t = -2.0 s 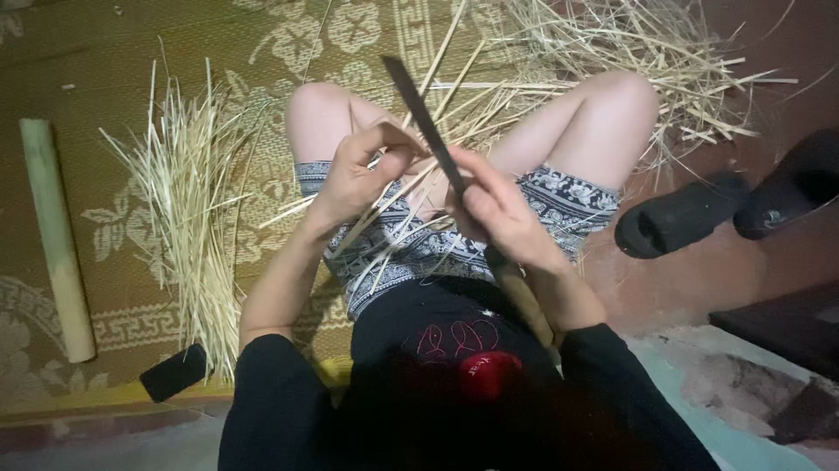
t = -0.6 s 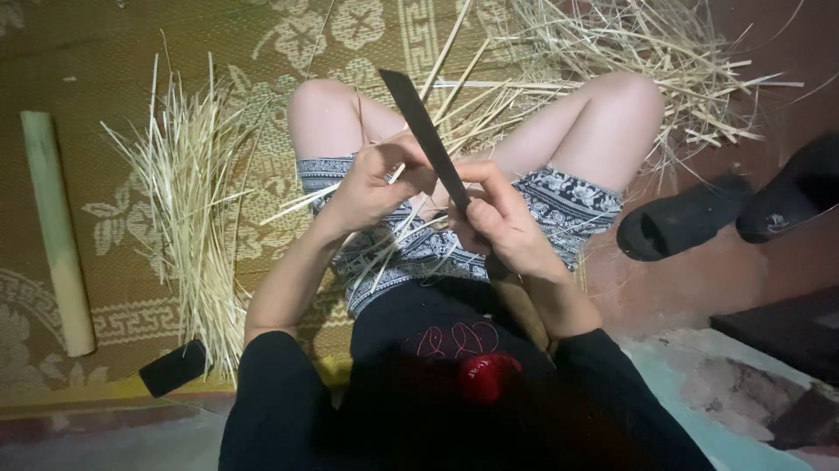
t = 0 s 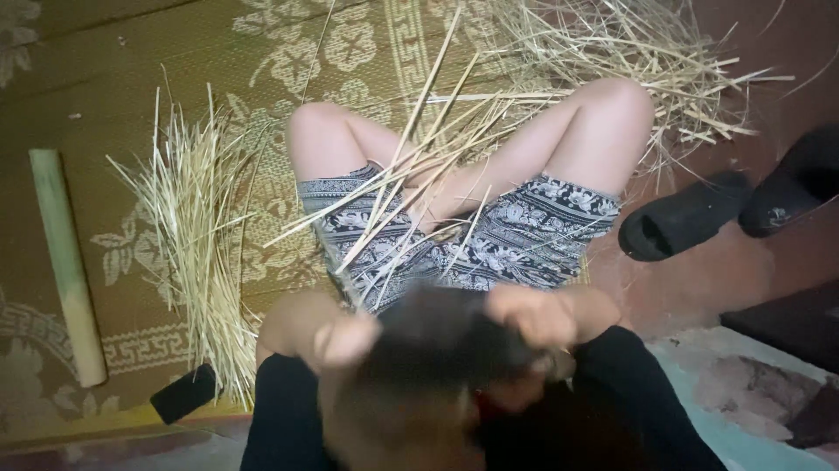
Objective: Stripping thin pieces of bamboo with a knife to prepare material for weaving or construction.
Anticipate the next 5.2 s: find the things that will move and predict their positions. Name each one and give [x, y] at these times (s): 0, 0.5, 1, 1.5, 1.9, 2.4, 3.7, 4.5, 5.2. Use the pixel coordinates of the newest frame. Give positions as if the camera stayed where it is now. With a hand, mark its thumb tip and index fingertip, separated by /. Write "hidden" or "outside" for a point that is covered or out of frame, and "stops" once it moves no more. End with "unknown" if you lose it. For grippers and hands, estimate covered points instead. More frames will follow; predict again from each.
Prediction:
long knife with wooden handle: [485, 347] [525, 364] [527, 125] [552, 116] [545, 143] [453, 223] [456, 241] [463, 254] [478, 242]
thin bamboo strip: [351, 314] [301, 308] [350, 216] [295, 172] [212, 121] [368, 167] [378, 186] [378, 204] [409, 226]
left hand: [397, 378]/[393, 378] [403, 404]/[404, 405] [341, 191]/[335, 168] [287, 167]/[284, 157] [242, 166]/[233, 151] [378, 174]/[390, 178] [404, 188]/[411, 183] [416, 235]/[418, 196] [396, 235]/[392, 233]
right hand: [500, 270]/[474, 322] [542, 298]/[494, 332] [530, 26]/[503, 36] [562, 28]/[541, 45] [544, 52]/[529, 70] [448, 201]/[423, 163] [452, 219]/[421, 188] [476, 220]/[425, 233] [485, 198]/[428, 226]

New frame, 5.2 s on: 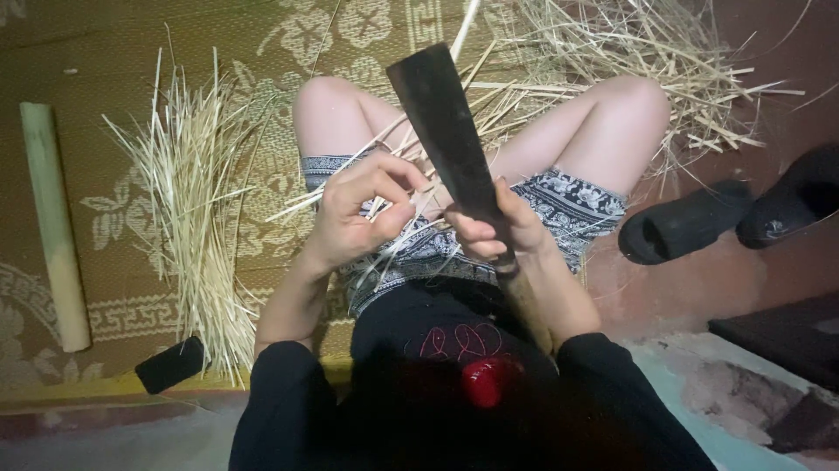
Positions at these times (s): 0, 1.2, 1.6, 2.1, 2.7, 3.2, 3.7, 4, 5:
long knife with wooden handle: [490, 225] [527, 249] [506, 138] [554, 100] [467, 160] [476, 130] [468, 144] [513, 151] [565, 151]
thin bamboo strip: [422, 203] [470, 324] [425, 194] [377, 112] [398, 122] [404, 140] [364, 188] [206, 211] hidden
left hand: [411, 211]/[405, 208] [451, 391]/[458, 372] [424, 170]/[418, 149] [375, 70]/[369, 64] [391, 91]/[388, 81] [386, 58]/[390, 34] [384, 83]/[392, 88] [193, 198]/[196, 199] [488, 75]/[487, 72]
right hand: [501, 180]/[440, 205] [533, 218]/[497, 221] [480, 38]/[472, 12] outside/[549, 8] [442, 75]/[414, 84] [459, 32]/[438, 41] [445, 43]/[424, 64] [504, 61]/[482, 80] [563, 128]/[529, 105]

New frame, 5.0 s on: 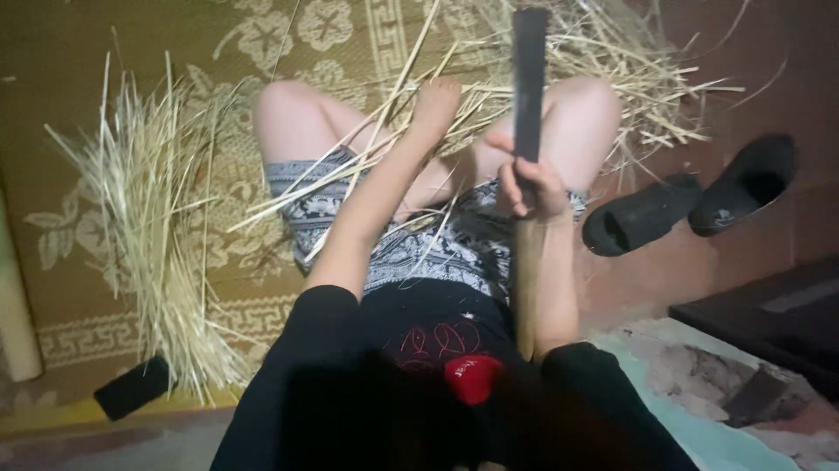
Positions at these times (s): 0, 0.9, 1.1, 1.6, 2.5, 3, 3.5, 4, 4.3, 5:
long knife with wooden handle: [527, 183] [484, 202] [461, 223] [440, 240] [439, 245] [457, 270] [479, 228] [499, 191] [518, 110] [446, 164]
thin bamboo strip: [452, 94] [361, 140] [364, 158] [358, 185] [366, 197] [400, 261] [305, 318] [389, 285] [341, 153] [361, 147]
left hand: [453, 96]/[452, 94] [407, 145]/[419, 144] [404, 165]/[414, 162] [391, 198]/[394, 189] [396, 204]/[399, 198] [391, 298]/[392, 270] outside [399, 276]/[397, 235] [333, 133]/[323, 119] [350, 112]/[346, 104]
right hand: [524, 163]/[491, 138] [484, 181]/[466, 132] [455, 207]/[435, 153] [446, 238]/[413, 196] [447, 242]/[414, 208] [474, 252]/[422, 270] outside [509, 99]/[469, 115] [533, 10]/[515, 24] [427, 82]/[411, 108]

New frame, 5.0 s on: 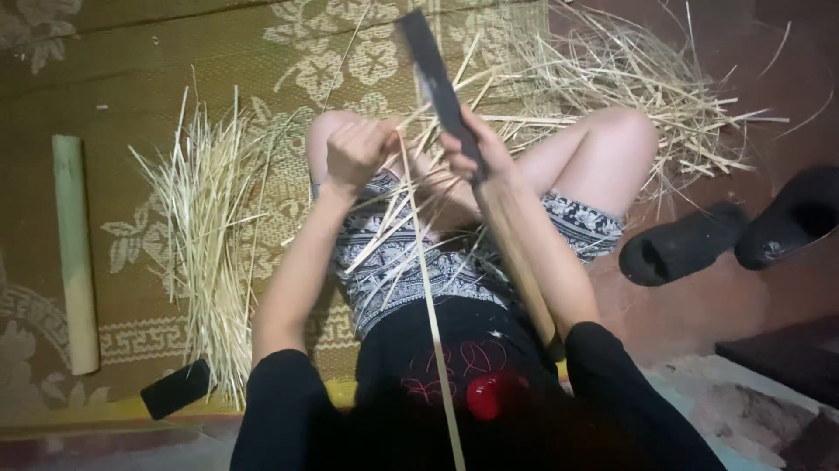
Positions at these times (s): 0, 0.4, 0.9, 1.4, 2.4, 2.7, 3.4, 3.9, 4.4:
long knife with wooden handle: [481, 183] [515, 158] [495, 193] [476, 221] [462, 244] [457, 248] [517, 334] [606, 391] [534, 157]
thin bamboo strip: [405, 164] [364, 197] [259, 190] [216, 190] [403, 201] [406, 204] [484, 365] [572, 426] [462, 243]
left hand: [399, 132]/[396, 125] [354, 106]/[361, 103] [257, 219]/[256, 200] [217, 226]/[213, 211] [415, 201]/[421, 205] [418, 213]/[425, 203] [484, 400]/[502, 399] [481, 446]/[523, 440] [448, 226]/[466, 224]
right hand: [468, 110]/[451, 132] [511, 74]/[492, 79] [484, 120]/[459, 145] [463, 173]/[450, 151] [461, 216]/[424, 202] [451, 230]/[422, 208] [518, 294]/[472, 289] [638, 398]/[590, 414] [501, 92]/[505, 53]

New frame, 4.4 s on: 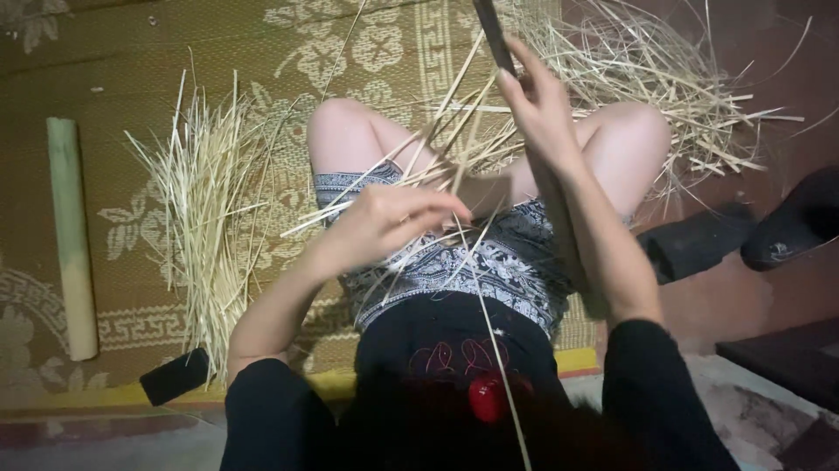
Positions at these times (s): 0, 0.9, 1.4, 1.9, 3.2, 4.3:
long knife with wooden handle: [537, 144] [542, 101] [476, 204] [546, 184] [540, 214] [484, 224]
thin bamboo strip: [461, 233] [295, 130] [394, 134] [230, 164] hidden hidden
thin bamboo strip: hidden hidden hidden hidden [386, 153] [394, 171]
left hand: [447, 216]/[466, 215] [309, 145]/[323, 143] [389, 141]/[405, 141] [238, 143]/[247, 140] [378, 158]/[380, 152] [430, 179]/[441, 177]
right hand: [504, 75]/[510, 32] [522, 31]/[529, 23] [454, 135]/[428, 135] [560, 125]/[538, 129] [546, 154]/[529, 140] [486, 210]/[450, 173]

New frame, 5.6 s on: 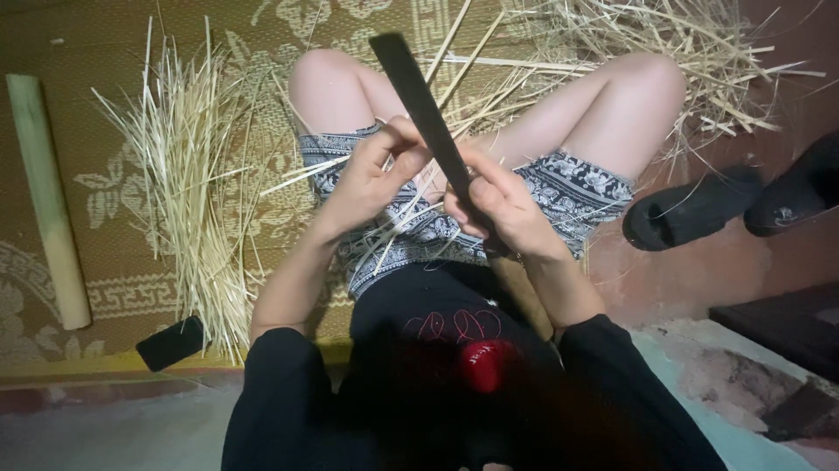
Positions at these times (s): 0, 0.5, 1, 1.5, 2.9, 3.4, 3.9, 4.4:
long knife with wooden handle: [472, 203] [466, 221] [493, 334] hidden [627, 85] [497, 126] [517, 97] [526, 133]
thin bamboo strip: [387, 137] [400, 171] [465, 375] [365, 301] [408, 77] [426, 93] [386, 138] [438, 149]
left hand: [424, 154]/[432, 149] [427, 187]/[429, 164] [437, 382]/[442, 342] [409, 457]/[404, 444] [402, 37]/[399, 20] [417, 45]/[416, 31] [376, 33]/[382, 35] [412, 86]/[429, 82]
right hand: [478, 178]/[441, 154] [471, 199]/[424, 176] [532, 316]/[472, 334] [563, 451]/[470, 448] outside [486, 27]/[462, 48] outside/[501, 16] [541, 38]/[508, 68]

